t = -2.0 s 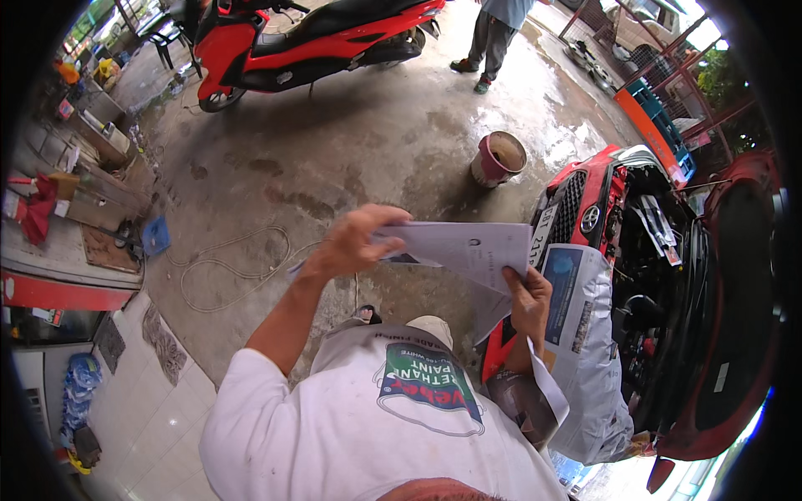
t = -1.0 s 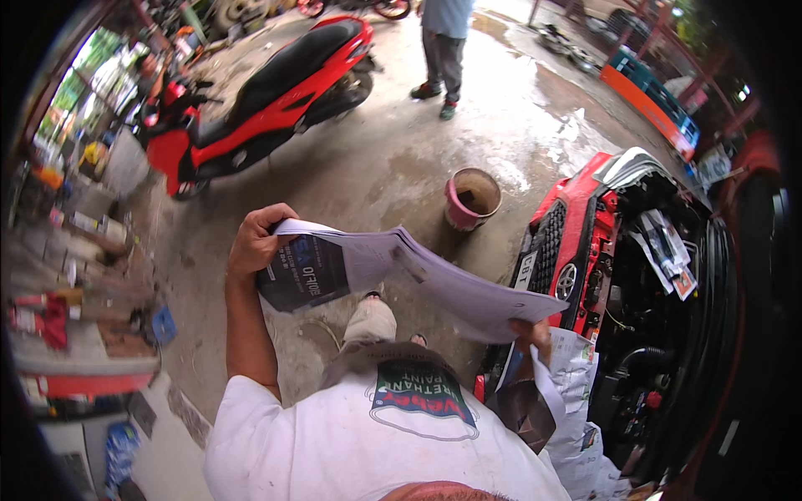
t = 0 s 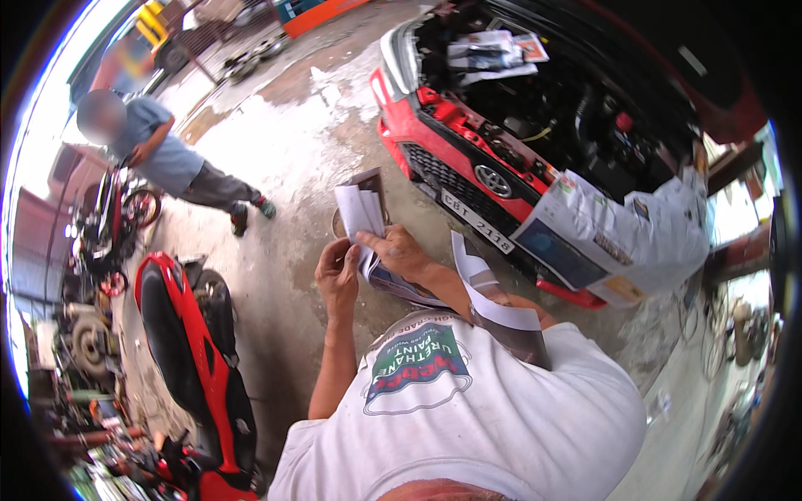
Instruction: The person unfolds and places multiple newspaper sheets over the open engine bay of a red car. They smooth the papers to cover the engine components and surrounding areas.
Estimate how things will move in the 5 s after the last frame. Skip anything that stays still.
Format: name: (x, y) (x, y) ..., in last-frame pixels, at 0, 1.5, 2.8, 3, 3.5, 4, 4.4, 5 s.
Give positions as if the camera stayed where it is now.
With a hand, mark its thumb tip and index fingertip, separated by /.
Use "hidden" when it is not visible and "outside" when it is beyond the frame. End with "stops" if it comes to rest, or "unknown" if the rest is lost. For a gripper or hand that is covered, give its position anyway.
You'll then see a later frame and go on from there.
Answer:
newspaper sheet with blue pie chart: (366, 232) (386, 219) (446, 279) (431, 299) (405, 330) (432, 319) (429, 283) (505, 196)
newspaper sheet with orange banner and purple ad: hidden hidden (330, 291) (319, 306) (309, 365) (291, 354) (292, 243) (307, 222)
left hand: (354, 248)/(351, 244) (380, 225)/(376, 215) (287, 308)/(285, 307) (287, 338)/(287, 336) (290, 396)/(297, 397) (272, 344)/(279, 355) (278, 269)/(284, 275) (260, 206)/(261, 207)
right hand: (359, 238)/(367, 249) (383, 217)/(380, 216) (497, 294)/(492, 267) (475, 298)/(467, 288) (442, 310)/(437, 309) (494, 290)/(491, 288) (545, 257)/(542, 253) (613, 195)/(611, 193)

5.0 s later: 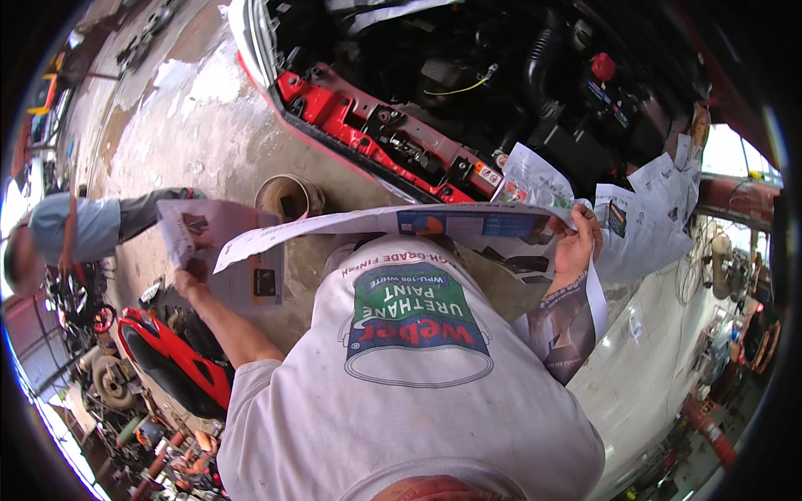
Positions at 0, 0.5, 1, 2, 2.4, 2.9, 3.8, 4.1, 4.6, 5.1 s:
newspaper sheet with blue pie chart: (414, 223) (436, 152) (439, 155) (409, 168) (430, 173) (459, 182) (445, 181) stops
newspaper sheet with orange banner and purple ad: (226, 250) (175, 37) outside outside stops
newspaper sheet with pink and blue ads: (566, 323) (566, 323) (566, 323) (566, 323) (566, 323) (566, 323) (454, 368) (460, 369) (492, 364) (566, 391)
left hand: (176, 268)/(179, 262) (124, 99)/(134, 74) outside (393, 144)/(411, 98) (380, 189)/(397, 132) (404, 196)/(443, 141) (419, 354)/(439, 353) (421, 368)/(429, 354) (462, 392)/(469, 378) (535, 438)/(549, 419)
right hand: (571, 211)/(570, 204) (552, 180)/(587, 178) (443, 177)/(480, 153) (486, 174)/(505, 186) (487, 162)/(501, 171) (494, 212)/(551, 191) (488, 374)/(466, 357) (451, 431)/(468, 406) (505, 424)/(512, 417) (552, 420)/(555, 413)

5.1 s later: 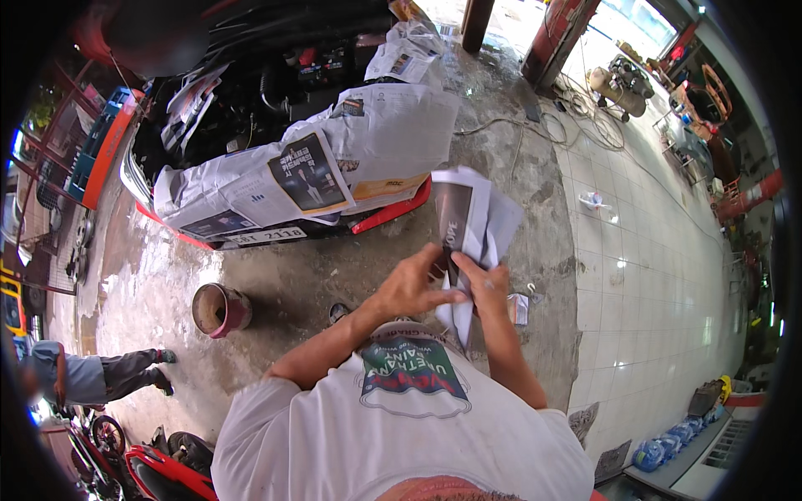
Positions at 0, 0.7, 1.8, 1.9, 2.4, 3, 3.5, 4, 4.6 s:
newspaper sheet with pink and blue ads: (470, 238) (477, 209) (513, 244) (520, 241) (551, 175) (534, 65) (442, 58) (427, 74) (412, 60)
newspaper sheet with group photo and glove ad: hidden hidden hidden hidden (430, 136) (444, 119) (346, 136) (354, 123) (348, 118)
left hand: (451, 287)/(438, 252) (449, 267)/(444, 236) (483, 262)/(494, 263) (480, 246)/(489, 247) (385, 143)/(394, 129) (373, 91)/(370, 81) (268, 136)/(263, 143) (352, 117)/(320, 103) (378, 111)/(365, 100)
right hand: (456, 257)/(461, 254) (439, 242)/(440, 239) (511, 289)/(505, 249) (524, 291)/(517, 248) (615, 308)/(619, 269) (635, 130)/(640, 125) (496, 77)/(497, 74) (490, 103)/(504, 105) (412, 107)/(388, 75)

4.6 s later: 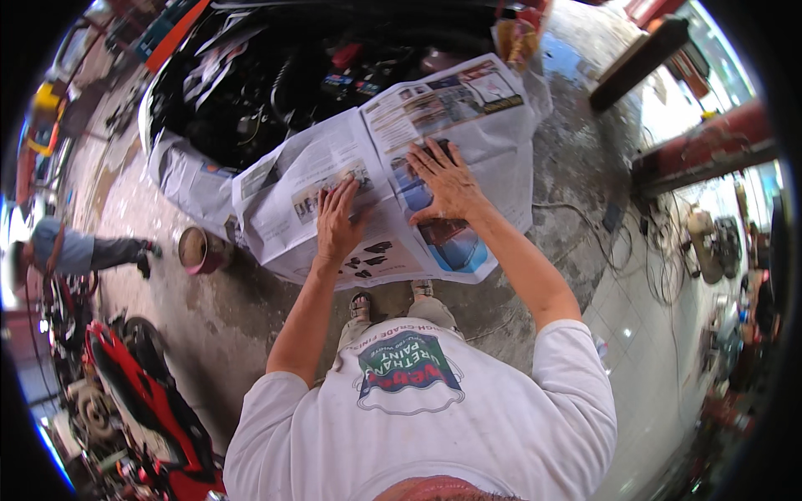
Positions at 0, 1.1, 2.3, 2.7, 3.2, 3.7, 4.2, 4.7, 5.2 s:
newspaper sheet with pink and blue ads: (445, 163) (451, 155) (447, 167) (447, 158) (449, 153) (421, 147) (346, 209) (336, 170) (336, 170)
newspaper sheet with group photo and glove ad: (320, 207) (325, 221) (324, 222) (322, 220) (324, 223) (232, 289) (189, 365) (160, 336) (148, 295)
left hand: (366, 207)/(357, 184) (399, 166)/(380, 160) (369, 205)/(368, 192) (366, 219)/(351, 182) (266, 236)/(253, 239) (184, 296)/(181, 296) (177, 419)/(172, 417) (142, 378)/(133, 374) (156, 342)/(158, 337)
right hand: (413, 223)/(413, 153) (415, 219)/(415, 150) (433, 209)/(433, 138) (433, 210)/(433, 138) (370, 194)/(389, 142) (388, 156)/(409, 127) (312, 238)/(321, 208) (180, 288)/(176, 286) (156, 258)/(153, 257)

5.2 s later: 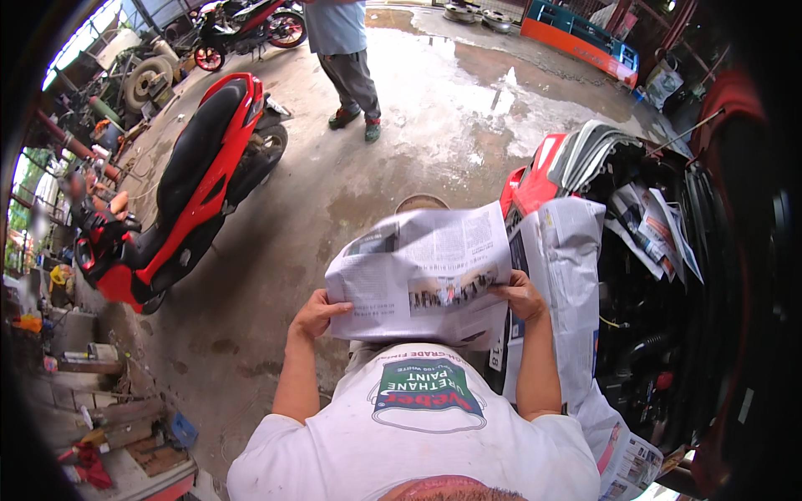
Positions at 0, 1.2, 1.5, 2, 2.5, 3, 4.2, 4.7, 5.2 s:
newspaper sheet with group photo and glove ad: (420, 276) (322, 92) (405, 108) (471, 115) (549, 164) (590, 187) (608, 193) (631, 192) (647, 166)
left hand: (349, 307)/(353, 297) (367, 151)/(369, 149) (423, 195)/(432, 186) (381, 110)/(382, 108) (479, 86)/(478, 85) (571, 121)/(571, 119) (591, 154)/(606, 149) (593, 146)/(605, 138) (590, 162)/(601, 158)
right hand: (489, 290)/(483, 276) (388, 161)/(382, 164) (428, 187)/(431, 186) (507, 235)/(508, 226) (536, 321)/(537, 323) (544, 353)/(528, 359) (517, 304)/(547, 316) (620, 298)/(631, 294) (627, 252)/(633, 238)

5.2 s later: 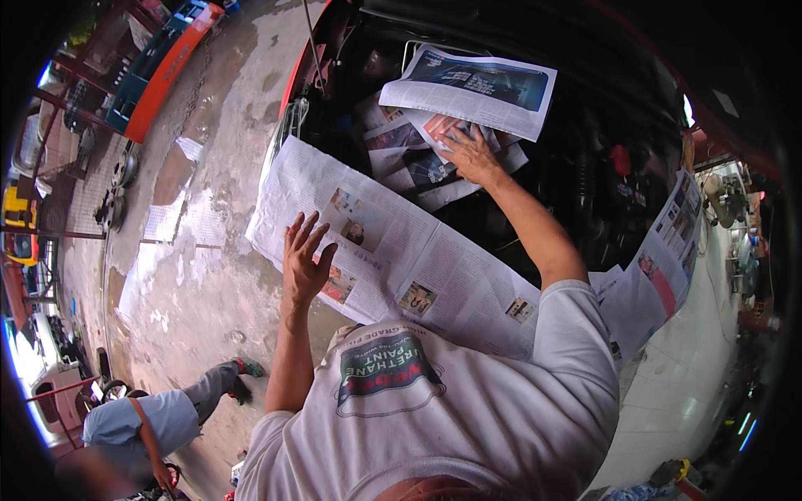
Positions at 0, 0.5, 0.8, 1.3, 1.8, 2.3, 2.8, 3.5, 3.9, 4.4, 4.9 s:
newspaper sheet with orange banner and purple ad: (464, 100) (451, 88) (465, 99) (464, 104) (482, 68) (317, 244) (248, 270) (157, 333) (240, 234) (251, 237) (296, 219)
left hand: (332, 244)/(327, 223) (384, 158)/(373, 144) (418, 149)/(412, 154) (415, 146)/(384, 107) (396, 83)/(387, 83) (302, 245)/(273, 231) (234, 309)/(224, 290) (114, 318)/(93, 305) (228, 290)/(221, 290) (129, 301)/(135, 291) (142, 222)/(145, 220)
right hand: (457, 168)/(440, 149) (461, 120)/(460, 110) (471, 128)/(470, 121) (496, 113)/(510, 86) (539, 158)/(542, 144) (363, 218)/(348, 219) (376, 197)/(377, 172) (258, 331)/(232, 315) (229, 294)/(233, 286) (371, 150)/(382, 152) (461, 201)/(461, 198)

